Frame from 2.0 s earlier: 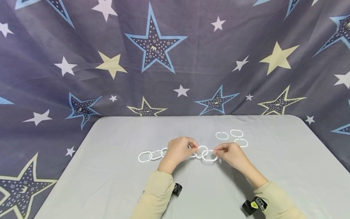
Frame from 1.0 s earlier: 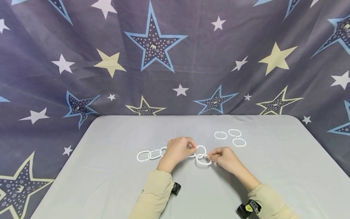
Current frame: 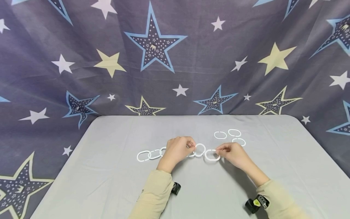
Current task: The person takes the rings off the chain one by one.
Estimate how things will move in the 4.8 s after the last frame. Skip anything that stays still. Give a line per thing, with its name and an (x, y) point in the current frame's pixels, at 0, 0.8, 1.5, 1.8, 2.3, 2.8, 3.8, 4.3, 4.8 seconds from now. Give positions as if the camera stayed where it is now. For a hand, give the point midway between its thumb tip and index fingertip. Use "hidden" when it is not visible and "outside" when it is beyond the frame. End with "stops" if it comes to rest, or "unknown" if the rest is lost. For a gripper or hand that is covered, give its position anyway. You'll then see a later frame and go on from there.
white plastic ring: (212, 155) (223, 145) stops
chain of white plastic rings: (155, 155) (155, 155) (155, 155) (155, 155) (154, 154) (154, 154) (149, 155) stops
left hand: (192, 147) (192, 147) (192, 147) (192, 147) (192, 146) (192, 146) (186, 144) (181, 155) (182, 155)
right hand: (212, 151) (222, 140) (221, 141) (222, 139) (213, 138) (199, 141) (199, 143) stops

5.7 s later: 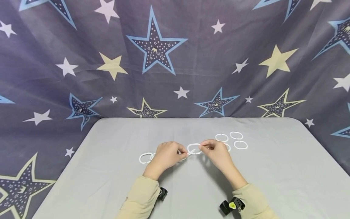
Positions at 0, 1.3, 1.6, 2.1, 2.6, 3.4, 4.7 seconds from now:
white plastic ring: (195, 148) (191, 148) (190, 147) (197, 144) (206, 140) (207, 137) (205, 139)
right hand: (196, 146) (193, 147) (193, 147) (199, 144) (209, 139) (209, 134) (208, 135)

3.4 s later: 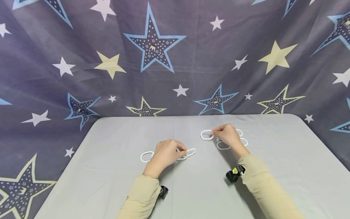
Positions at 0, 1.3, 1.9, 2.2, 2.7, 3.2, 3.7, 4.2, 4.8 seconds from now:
left hand: (184, 151) (184, 151) (184, 151) (184, 151) (183, 150) (183, 150) (177, 146) (173, 149) (176, 152)
right hand: (209, 132) (208, 133) (205, 137) (199, 141) (190, 147) stops

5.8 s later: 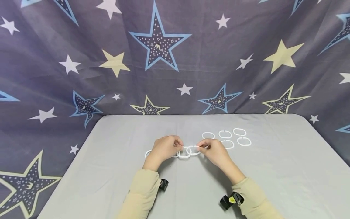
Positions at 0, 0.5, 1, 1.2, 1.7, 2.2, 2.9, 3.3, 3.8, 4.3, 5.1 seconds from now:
white plastic ring: (194, 150) (194, 150) (193, 148) (192, 147) (188, 146) (186, 146) (186, 146) (186, 145) (193, 144) (203, 143) (210, 146)
chain of white plastic rings: (149, 154) (149, 154) (172, 154) (172, 155) stops
right hand: (193, 148) (193, 148) (193, 145) (191, 144) (186, 142) (183, 141) (182, 140) (182, 140) (189, 139) (202, 139) (209, 142)

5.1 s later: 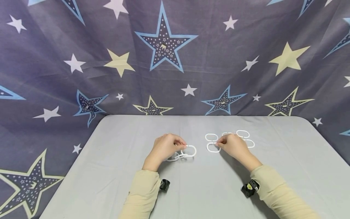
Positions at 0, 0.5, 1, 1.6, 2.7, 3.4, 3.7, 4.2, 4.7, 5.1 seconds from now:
left hand: (183, 146) (183, 146) (183, 145) (182, 144) (178, 144) (179, 148) (178, 147) (176, 145) stops
right hand: (212, 144) (212, 143) (203, 142) (187, 143) (187, 142) (188, 141) (188, 142) (187, 144) (185, 148) (183, 150)

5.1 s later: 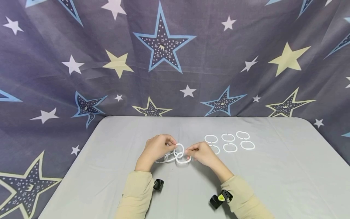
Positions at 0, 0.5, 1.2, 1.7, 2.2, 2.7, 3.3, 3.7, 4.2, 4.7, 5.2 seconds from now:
white plastic ring: (184, 158) (184, 158) (194, 147) (197, 141) (196, 138) (195, 140) stops
right hand: (182, 152) (182, 152) (194, 141) (195, 135) (194, 133) (194, 135) (194, 135) (194, 136) (186, 140) (180, 144) (177, 145)

